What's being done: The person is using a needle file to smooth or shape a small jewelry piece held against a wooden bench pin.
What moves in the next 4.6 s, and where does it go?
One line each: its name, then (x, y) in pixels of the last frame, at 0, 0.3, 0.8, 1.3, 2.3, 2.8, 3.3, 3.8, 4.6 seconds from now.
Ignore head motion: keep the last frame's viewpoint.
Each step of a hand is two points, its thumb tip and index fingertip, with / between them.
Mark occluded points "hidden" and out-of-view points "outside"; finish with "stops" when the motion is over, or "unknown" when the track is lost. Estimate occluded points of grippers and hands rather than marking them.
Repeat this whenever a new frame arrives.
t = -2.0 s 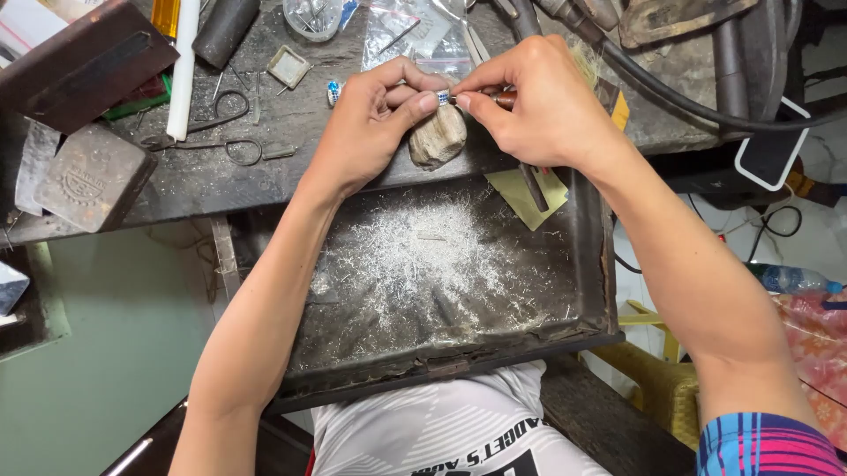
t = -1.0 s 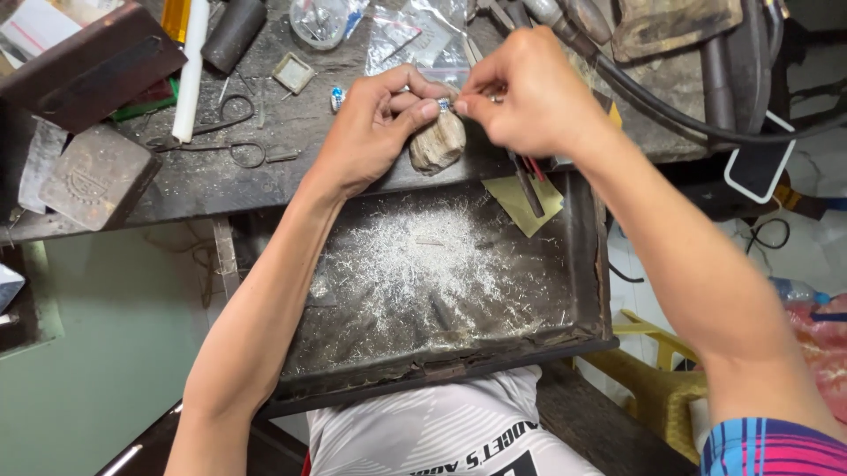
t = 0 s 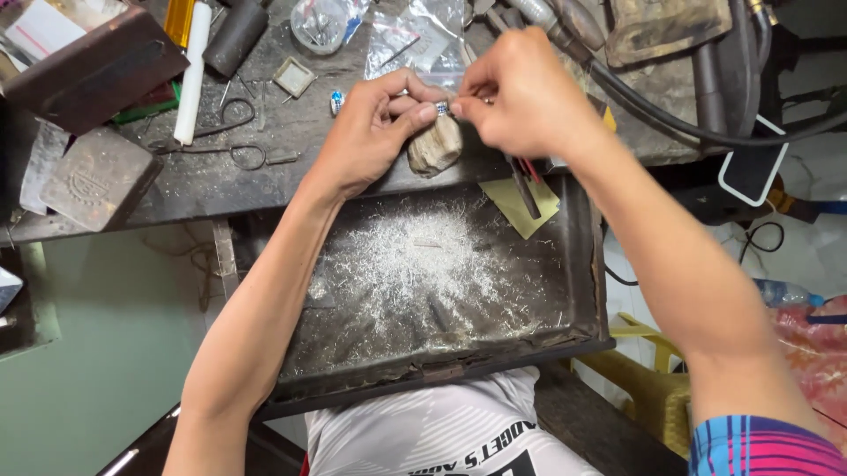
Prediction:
needle file with brown wooden handle: (486, 98) (492, 116) (488, 118) (487, 117) (484, 113) (482, 111) (487, 112) (486, 111) (477, 106)
right hand: (453, 104)/(458, 115) (458, 112)/(454, 119) (461, 113)/(449, 113) (459, 113)/(451, 115) (467, 102)/(478, 126) (457, 106)/(459, 119) (459, 112)/(446, 112) (459, 110)/(448, 113) (470, 105)/(469, 122)

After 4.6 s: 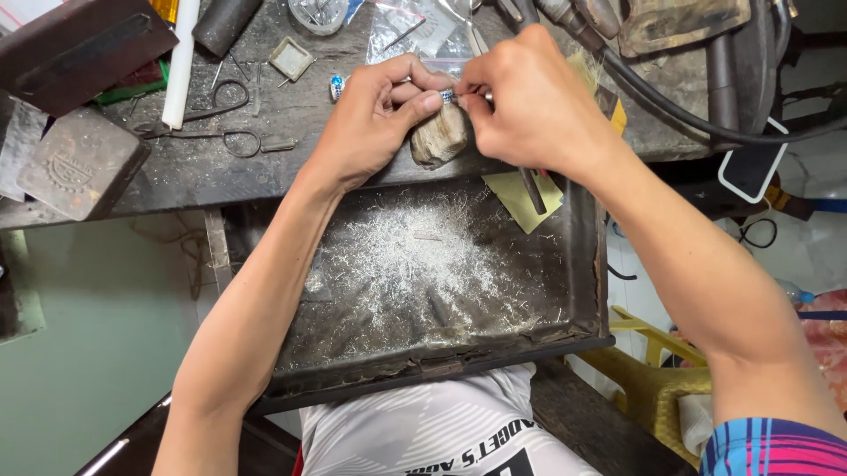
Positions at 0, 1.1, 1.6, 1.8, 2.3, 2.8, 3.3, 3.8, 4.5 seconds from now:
right hand: (479, 93)/(477, 111) (462, 92)/(459, 89) (465, 93)/(456, 91) (464, 92)/(458, 97) (469, 85)/(470, 95) (471, 85)/(490, 105) (465, 100)/(456, 100) (464, 101)/(454, 99) (472, 99)/(474, 133)

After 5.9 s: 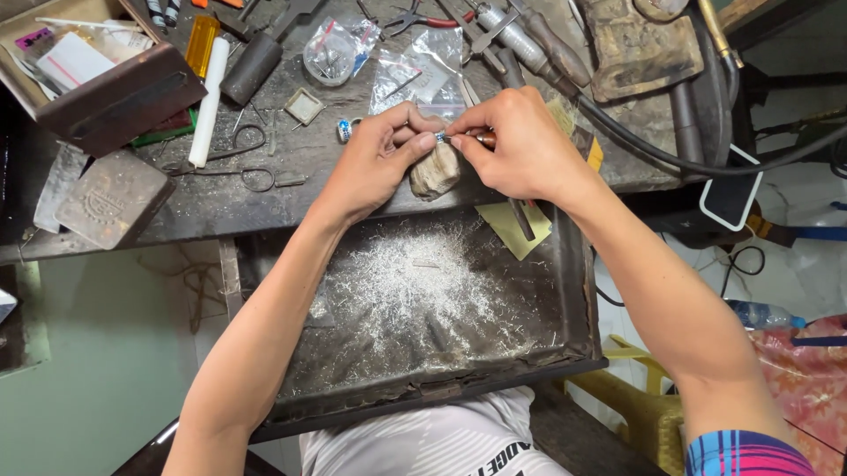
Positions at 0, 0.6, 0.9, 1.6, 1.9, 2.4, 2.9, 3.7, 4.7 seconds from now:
left hand: (436, 140)/(436, 141) (440, 144)/(433, 148) (438, 143)/(434, 146) (437, 140)/(432, 145) (438, 140)/(429, 144) (437, 142)/(425, 148) (433, 142)/(426, 149) (433, 139)/(438, 129) (426, 130)/(440, 114)
right hand: (454, 137)/(447, 137) (459, 139)/(454, 156) (461, 138)/(463, 162) (455, 133)/(445, 131) (455, 131)/(446, 133) (470, 128)/(492, 150) (455, 131)/(474, 158) (461, 144)/(449, 125) (462, 151)/(447, 128)

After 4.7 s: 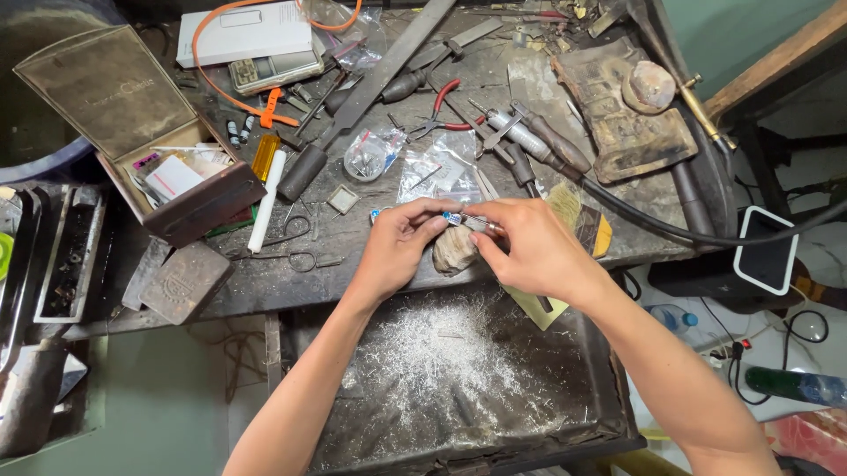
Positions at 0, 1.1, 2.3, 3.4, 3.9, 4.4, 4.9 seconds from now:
needle file with brown wooden handle: (492, 230) (498, 226) (493, 222) (487, 216) stops
left hand: (446, 217)/(458, 203) (450, 223)/(456, 219) (453, 224)/(449, 225) stops
right hand: (478, 235)/(465, 215) (482, 231)/(471, 231) (482, 226)/(479, 238) (481, 220)/(499, 236) (481, 218)/(490, 239) (480, 218)/(496, 236) (479, 218)/(498, 233)

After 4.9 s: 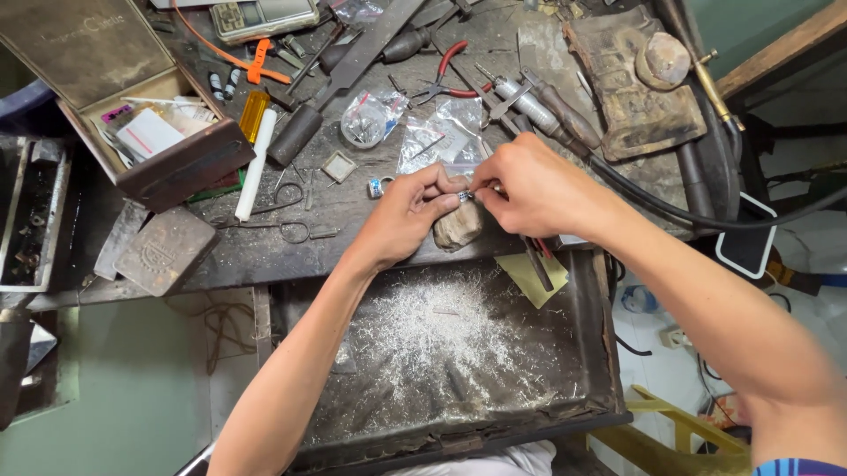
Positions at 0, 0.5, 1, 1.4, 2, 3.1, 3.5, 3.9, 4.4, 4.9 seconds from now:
needle file with brown wooden handle: (495, 186) (497, 185) (496, 185) (485, 185) (510, 192) (507, 203) (509, 204) (509, 203) (507, 197) (497, 190)
left hand: (458, 198)/(452, 199) (457, 198)/(451, 199) (459, 197)/(452, 199) (456, 200)/(449, 201) (456, 200)/(463, 186) (455, 193)/(469, 181) (458, 193)/(470, 185) stops
right hand: (487, 192)/(506, 208) (487, 190)/(493, 208) (488, 193)/(492, 209) (481, 193)/(496, 202) (496, 198)/(491, 202) (487, 207)/(474, 202) (490, 206)/(476, 204) (488, 204)/(478, 207) (485, 202)/(487, 209) (482, 198)/(488, 207)

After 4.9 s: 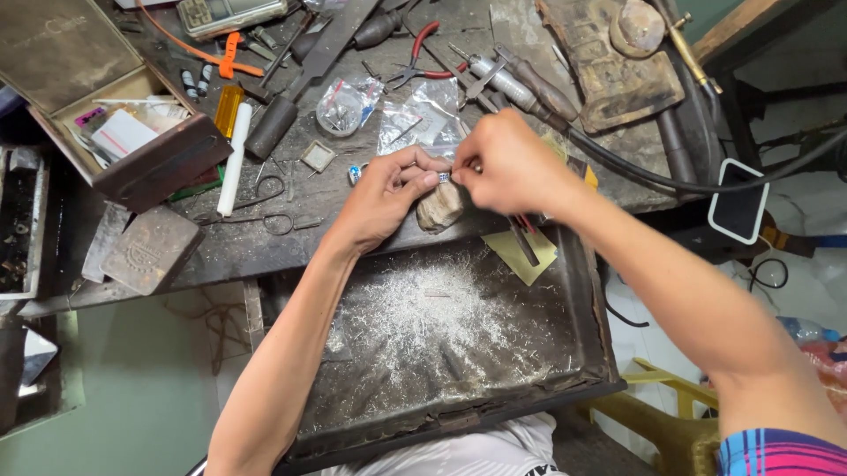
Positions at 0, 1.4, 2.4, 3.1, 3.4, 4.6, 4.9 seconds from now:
right hand: (460, 176)/(468, 184) (462, 182)/(460, 186) (465, 191)/(471, 202) (468, 176)/(456, 173) (468, 173)/(455, 173) (460, 179)/(464, 188) (464, 171)/(464, 183)

